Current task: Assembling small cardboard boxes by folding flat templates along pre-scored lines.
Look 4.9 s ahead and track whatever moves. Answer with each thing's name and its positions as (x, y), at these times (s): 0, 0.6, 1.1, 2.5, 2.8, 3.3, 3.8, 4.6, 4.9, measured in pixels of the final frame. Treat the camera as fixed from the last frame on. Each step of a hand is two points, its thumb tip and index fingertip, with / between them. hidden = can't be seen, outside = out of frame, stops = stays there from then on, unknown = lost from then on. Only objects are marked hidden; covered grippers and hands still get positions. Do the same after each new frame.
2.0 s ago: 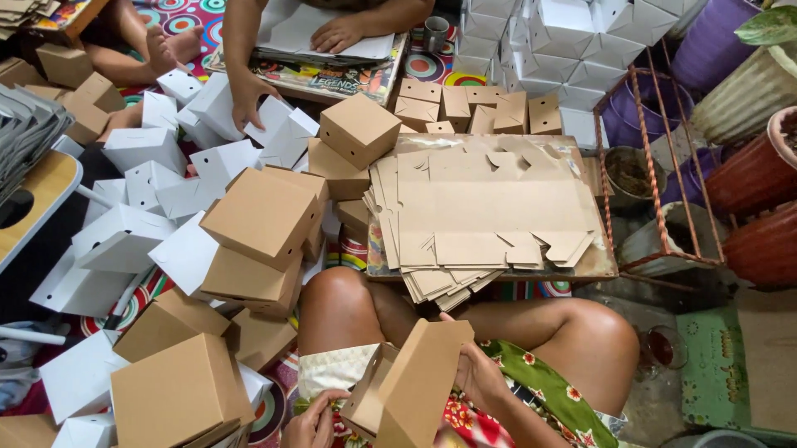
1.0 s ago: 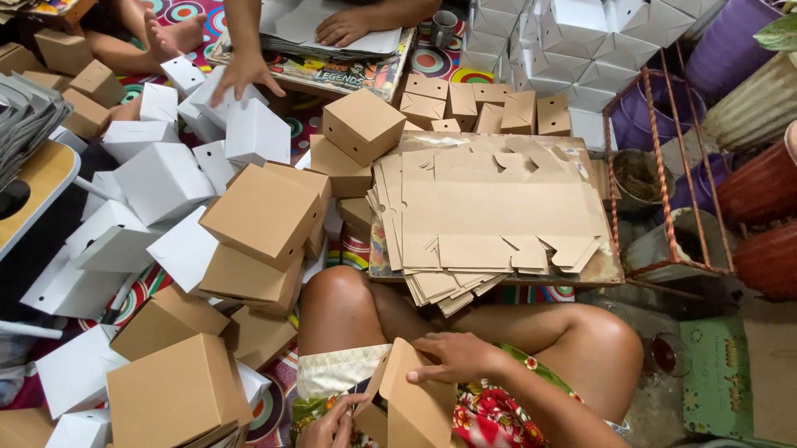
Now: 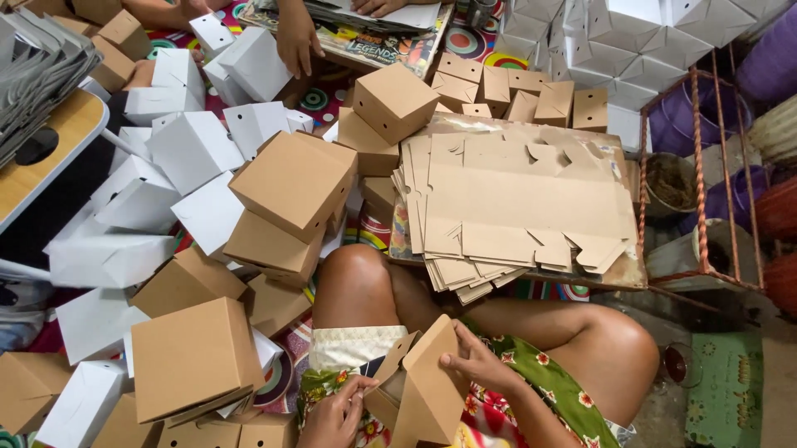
brown cardboard box: (417, 386) (418, 383) (422, 385) (423, 378) (421, 378) (423, 389) (431, 396) (422, 384) (418, 388)
left hand: (356, 397)/(371, 386) (357, 397)/(371, 385) (362, 393)/(374, 383) (376, 392)/(392, 382) (381, 389)/(394, 379) (378, 400)/(391, 386) (380, 395)/(391, 383) (366, 393)/(375, 385) (368, 395)/(375, 385)
right hand: (442, 359)/(435, 329) (445, 347)/(431, 331) (441, 368)/(439, 316) (437, 409)/(454, 377) (427, 416)/(436, 379) (440, 373)/(428, 357) (442, 373)/(434, 360) (415, 359)/(412, 349) (414, 360)/(414, 359)

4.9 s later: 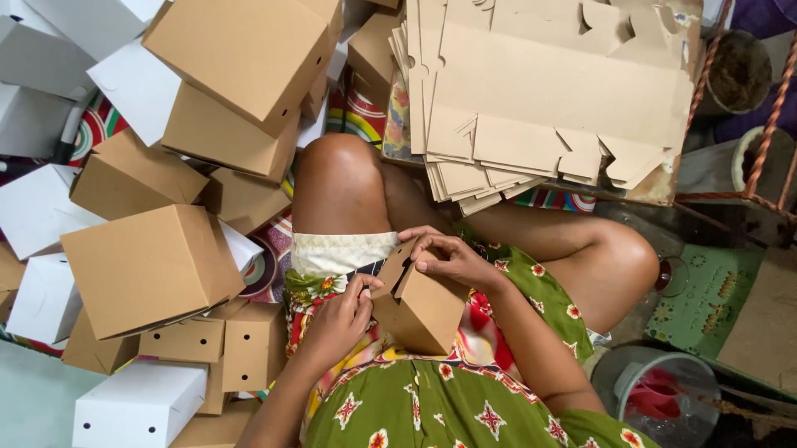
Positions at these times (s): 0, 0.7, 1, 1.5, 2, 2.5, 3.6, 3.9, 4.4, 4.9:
brown cardboard box: (420, 301) (420, 302) (412, 304) (422, 296) (447, 258) (242, 154) (165, 132) stops
flat brown cardboard template: (558, 90) (558, 90) (558, 90) (558, 90) (558, 90) (558, 90) (625, 93) (603, 97) (619, 106) (618, 125)
left hand: (366, 298)/(373, 288) (360, 299)/(374, 290) (361, 297)/(375, 289) (365, 298)/(378, 289) (369, 301)/(375, 266) (387, 299)/(409, 295) (422, 305)/(438, 300) (425, 300)/(441, 298) (433, 296)/(448, 296) (433, 293)/(449, 292)
right hand: (418, 268)/(417, 266) (406, 275)/(397, 264) (393, 303)/(392, 279) (429, 253)/(417, 234) (494, 259)/(479, 223) (309, 219)/(318, 161) (544, 178)/(550, 137) (564, 180)/(565, 136) (578, 167)/(563, 142) (570, 185)/(566, 153)

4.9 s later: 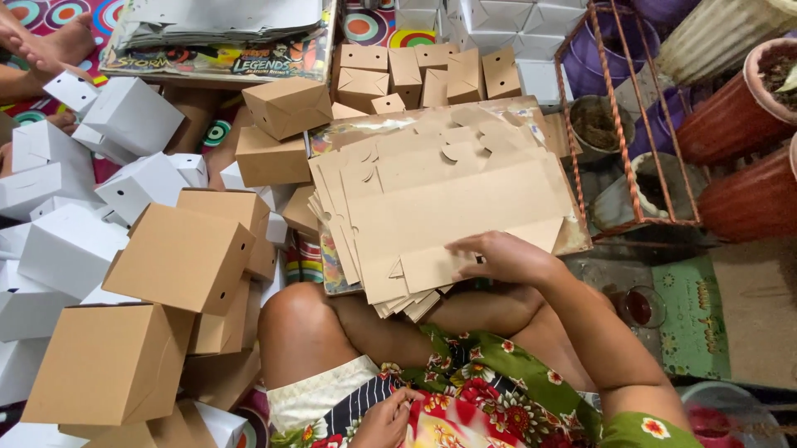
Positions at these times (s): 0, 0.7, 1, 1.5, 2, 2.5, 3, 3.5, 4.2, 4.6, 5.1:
flat brown cardboard template: (471, 221) (451, 216) (452, 214) (481, 180) (435, 276) (444, 273) (468, 258) (489, 258) (472, 245) (468, 240) (470, 238)
left hand: (405, 409)/(421, 402) (409, 400)/(423, 394) (411, 400)/(426, 391) (410, 403)/(426, 395) (408, 399)/(425, 392) (408, 405)/(423, 399) (370, 378)/(386, 367) (345, 371)/(349, 348) (354, 338)/(342, 327) (352, 327)/(341, 327) (351, 323)/(332, 310)
right hand: (463, 274)/(452, 249) (399, 158)/(405, 156) (400, 158)/(409, 157) (552, 76)/(554, 84) (390, 337)/(360, 279) (428, 299)/(425, 286) (451, 265)/(450, 268) (463, 266)/(459, 265) (452, 270)/(449, 265) (450, 275)/(446, 270) (448, 278)/(444, 269)

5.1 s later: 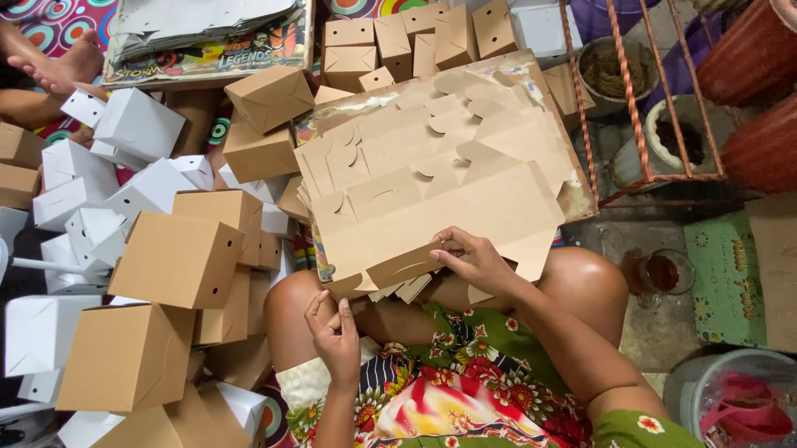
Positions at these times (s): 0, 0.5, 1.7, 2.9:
left hand: (344, 307)/(325, 295) (353, 309)/(322, 286) (386, 303)/(389, 289) (387, 301)/(376, 266)
right hand: (436, 258)/(434, 248) (433, 258)/(430, 250) (421, 268)/(421, 265) (477, 299)/(476, 273)

